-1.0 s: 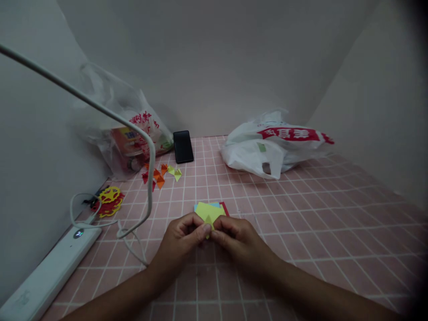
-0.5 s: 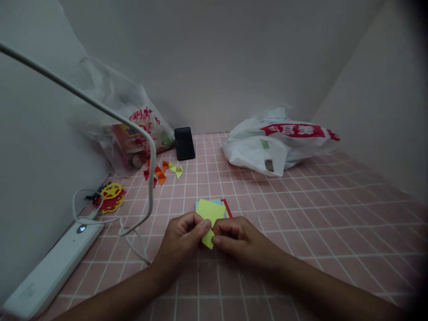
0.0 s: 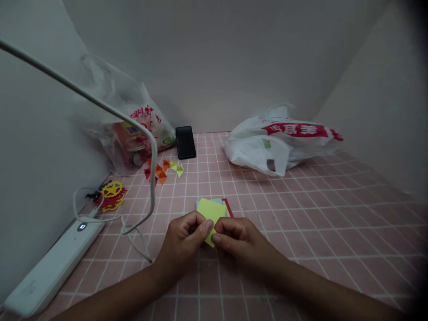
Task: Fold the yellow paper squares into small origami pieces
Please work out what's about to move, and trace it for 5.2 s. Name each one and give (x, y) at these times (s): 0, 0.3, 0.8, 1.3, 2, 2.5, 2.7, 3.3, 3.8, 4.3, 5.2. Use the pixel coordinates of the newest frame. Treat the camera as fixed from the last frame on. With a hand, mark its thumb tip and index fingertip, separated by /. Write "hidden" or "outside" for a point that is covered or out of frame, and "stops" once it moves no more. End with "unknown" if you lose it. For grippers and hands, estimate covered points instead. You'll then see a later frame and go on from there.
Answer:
folded yellow paper piece: (211, 237) (212, 234) (214, 226) (216, 224) (215, 222) (215, 220) (216, 220) (217, 217) (217, 221) stops
left hand: (212, 221)/(207, 236) (216, 225)/(208, 236) (217, 226)/(210, 236) (216, 225)/(212, 233) (210, 221)/(208, 216) (213, 222)/(211, 222) (213, 219)/(211, 220) (217, 222)/(214, 218) (217, 223)/(212, 224) (217, 225)/(215, 228) (217, 221)/(213, 230)
right hand: (211, 236)/(219, 248) (211, 233)/(222, 248) (215, 224)/(222, 238) (219, 219)/(224, 231) (216, 219)/(222, 230) (217, 220)/(218, 220) (217, 225)/(216, 217) (215, 223)/(216, 214) (214, 222)/(219, 225) (218, 222)/(222, 230) (217, 221)/(223, 233)

